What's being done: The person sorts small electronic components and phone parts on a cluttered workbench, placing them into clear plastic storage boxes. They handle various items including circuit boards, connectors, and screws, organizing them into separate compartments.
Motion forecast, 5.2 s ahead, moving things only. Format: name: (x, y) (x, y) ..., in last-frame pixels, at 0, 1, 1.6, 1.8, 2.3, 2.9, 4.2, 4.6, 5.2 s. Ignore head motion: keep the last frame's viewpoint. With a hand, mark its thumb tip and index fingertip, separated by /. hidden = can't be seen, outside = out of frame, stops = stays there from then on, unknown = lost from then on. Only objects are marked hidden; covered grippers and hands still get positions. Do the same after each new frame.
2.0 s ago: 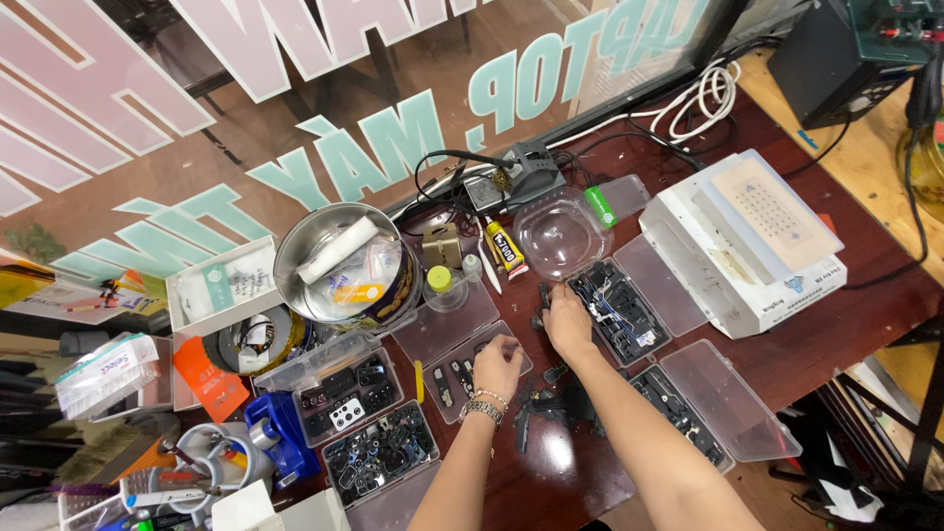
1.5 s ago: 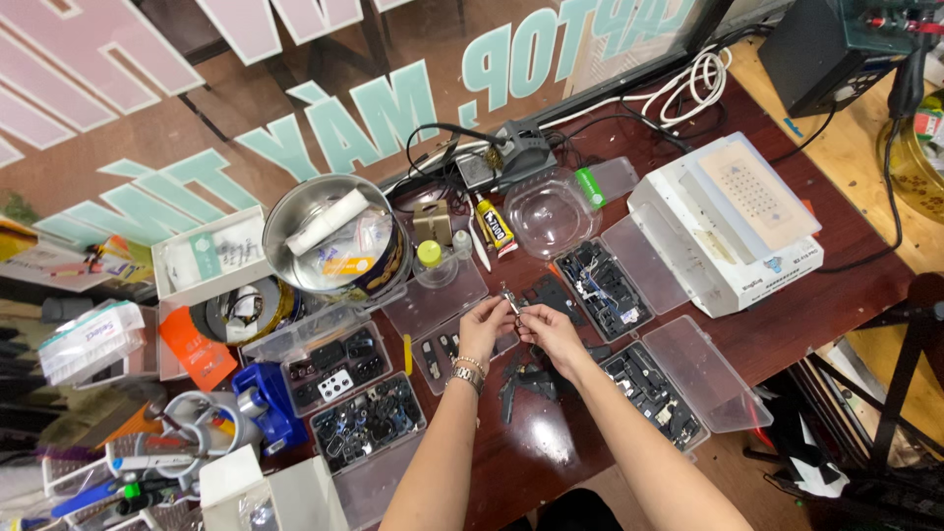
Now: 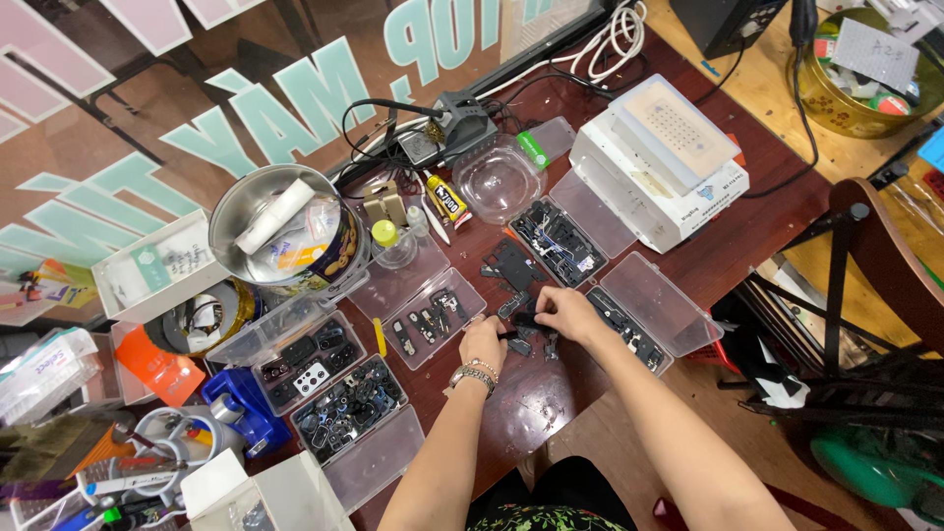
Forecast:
black rectangular plate: (519, 330) (455, 303) (451, 295) (450, 301) (450, 301) (450, 301) hidden hidden hidden
black plastic phone cover piece: hidden hidden hidden (510, 309) (517, 315) (459, 324) (451, 299) stops
left hand: (502, 341)/(501, 332) (423, 327)/(428, 306) (457, 310)/(459, 302) (491, 327)/(491, 319) (488, 360)/(477, 349) (443, 349)/(439, 348) (502, 321)/(500, 315) (531, 317)/(523, 302) (496, 306)/(493, 305)
right hand: (537, 320)/(542, 312) (460, 301)/(460, 287) (511, 285)/(510, 274) (525, 326)/(521, 316) (521, 333)/(528, 325) (465, 327)/(463, 315) (557, 316)/(551, 297) (558, 310)/(553, 298) (512, 299)/(517, 296)

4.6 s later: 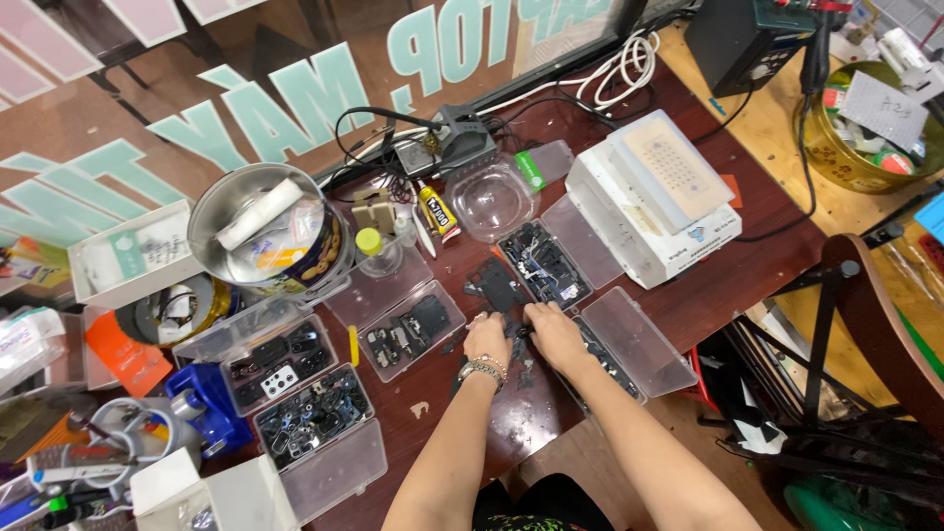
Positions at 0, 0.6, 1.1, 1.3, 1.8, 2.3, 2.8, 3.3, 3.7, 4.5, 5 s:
large flat black phone cover plate: (497, 285) (497, 285) (497, 285) (497, 285) (497, 285) (497, 285) (497, 285) (497, 285) (497, 285) (487, 271) (454, 293)
long black phone part: hidden hidden hidden hidden hidden (499, 342) (500, 321) (434, 319) (431, 312) (425, 301) hidden
left hand: (509, 340)/(502, 324) (475, 325)/(472, 324) (398, 353)/(393, 346) (409, 342)/(407, 334) (453, 335)/(455, 330) (489, 355)/(485, 342) (482, 331)/(478, 326) (430, 336)/(423, 321) (427, 326)/(418, 313) (462, 303)/(463, 299) (395, 317)/(401, 311)
right hand: (535, 337)/(531, 324) (492, 321)/(497, 318) (441, 313)/(440, 304) (436, 316)/(433, 304) (502, 310)/(503, 302) (512, 356)/(511, 321) (506, 330)/(504, 318) (447, 321)/(441, 307) (444, 320)/(438, 301) (505, 274)/(504, 269) (467, 290)/(464, 284)

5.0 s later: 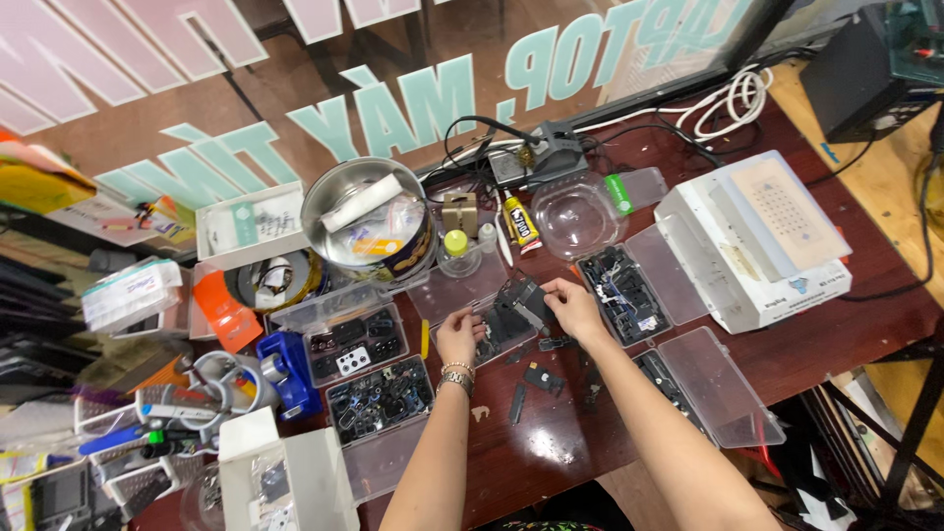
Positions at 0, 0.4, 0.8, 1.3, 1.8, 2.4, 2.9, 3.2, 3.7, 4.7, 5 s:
large flat black phone cover plate: (527, 301) (490, 327) (489, 329) (502, 317) stops
small black speaker module: hidden (555, 315) (555, 315) (557, 309) (555, 311) (555, 311) (554, 301) (555, 304) (505, 316) hidden hidden
small dark oblong phone module: (555, 344) (555, 344) (555, 344) (555, 344) (551, 343) (452, 343) hidden hidden hidden hidden hidden
left hand: (468, 314)/(474, 309) (451, 327)/(456, 323) (472, 343)/(467, 332) (509, 330)/(509, 321) (527, 357)/(527, 351) (445, 352)/(441, 346) (518, 330)/(518, 325) (542, 320)/(540, 313) (497, 309)/(489, 307) (522, 324)/(523, 325) (463, 345)/(465, 343)
right hand: (546, 300)/(543, 293) (505, 310)/(498, 301) (510, 329)/(503, 315) (572, 305)/(571, 296) (563, 353)/(564, 342) (463, 353)/(463, 341) (564, 304)/(568, 294) (570, 317)/(572, 302) (514, 326)/(519, 317) (540, 343)/(547, 335) (494, 344)/(491, 346)

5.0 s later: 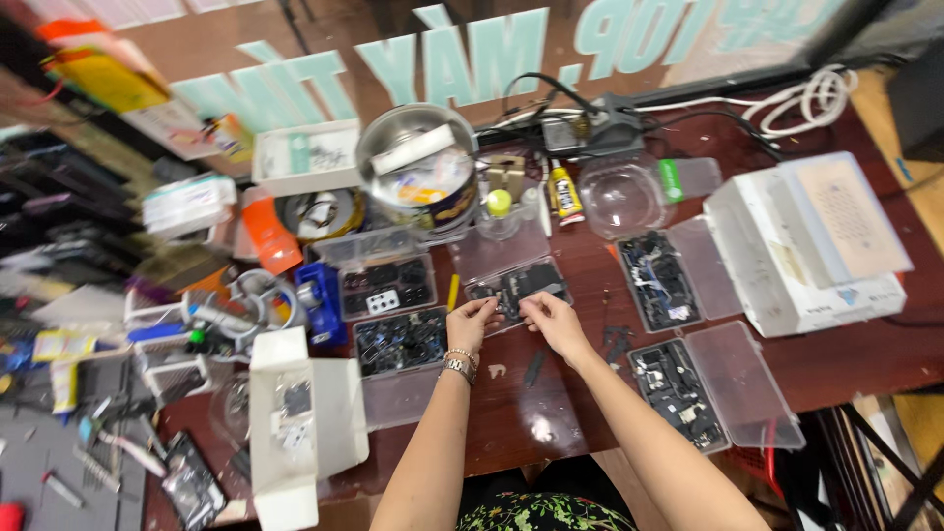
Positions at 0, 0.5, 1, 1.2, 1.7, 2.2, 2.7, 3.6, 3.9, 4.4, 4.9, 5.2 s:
narrow black strip: (533, 367) (533, 367) (533, 367) (533, 367) (533, 367) (533, 367) (530, 366) (476, 298) hidden hidden hidden hidden
black flat part with gold contact: (566, 350) (566, 350) (563, 348) (562, 347) (553, 347) (509, 298) (493, 291) stops
thin black frame bracket: (615, 342) (615, 342) (615, 342) (615, 342) (615, 342) (615, 342) (615, 342) (615, 342) (616, 339) (618, 334) (545, 300) (534, 293)
left hand: (493, 301)/(495, 301) (403, 331)/(405, 333) (464, 312)/(463, 315) (510, 315)/(508, 314) (521, 323)/(519, 320) (489, 318)/(484, 309) (498, 308)/(498, 301) (472, 303)/(468, 299) (528, 298)/(528, 295) (585, 317)/(583, 313) (535, 290)/(537, 293) (504, 298)/(502, 298)
right hand: (525, 304)/(521, 306) (442, 326)/(444, 325) (499, 310)/(501, 304) (554, 324)/(563, 321) (552, 347)/(561, 337) (512, 303)/(514, 292) (541, 357)/(532, 343) (489, 313)/(492, 302) (594, 302)/(599, 296) (625, 327)/(630, 318) (556, 299)/(558, 296) (548, 297)/(553, 291)

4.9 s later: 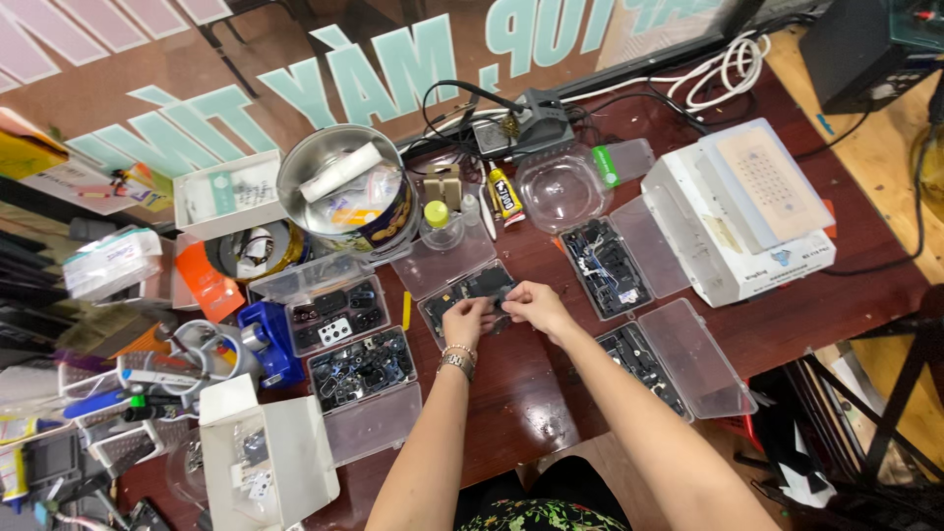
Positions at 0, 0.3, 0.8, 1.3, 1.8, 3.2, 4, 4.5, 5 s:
left hand: (484, 299)/(487, 301) (453, 312)/(451, 313) (471, 327)/(469, 323) (466, 309)/(463, 310) (516, 311)/(510, 302) (555, 337)/(554, 330) (519, 328)/(520, 324) (436, 327)/(438, 316) (453, 323)/(454, 309)
right hand: (504, 305)/(506, 301) (495, 306)/(500, 299) (506, 338)/(504, 328) (479, 319)/(482, 311) (568, 337)/(587, 319) (572, 358)/(576, 338) (541, 330)/(550, 319) (485, 311)/(488, 306) (524, 297)/(537, 294)

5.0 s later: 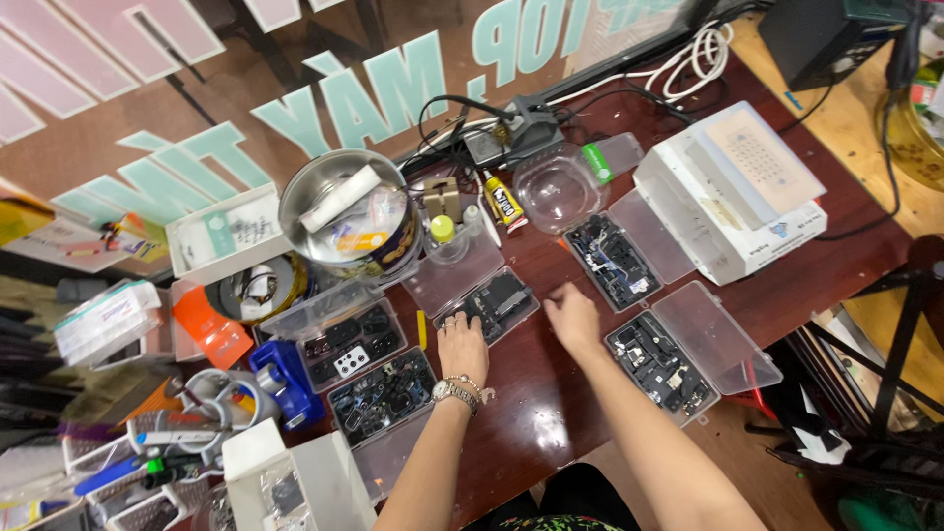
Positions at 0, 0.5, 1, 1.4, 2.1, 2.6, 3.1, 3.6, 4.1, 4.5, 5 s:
thin antenna cable: hidden (562, 311) (589, 260) (606, 248) (605, 246) (601, 256) hidden hidden hidden hidden hidden
left hand: (476, 336)/(474, 322) (542, 318)/(536, 304) (583, 260)/(578, 262) (594, 239)/(585, 243) (584, 251)/(583, 247) (586, 270)/(585, 255) (517, 273)/(516, 266) (398, 289)/(395, 281) (471, 347)/(466, 325) (472, 340)/(457, 309) (470, 341)/(465, 317)
right hand: (542, 300)/(552, 296) (560, 315)/(567, 313) (590, 269)/(598, 271) (622, 249)/(624, 247) (626, 247)/(629, 241) (621, 257)/(623, 250) (574, 258)/(579, 253) (519, 279)/(515, 273) (538, 282)/(535, 282) (542, 301)/(533, 294) (542, 293)/(540, 287)

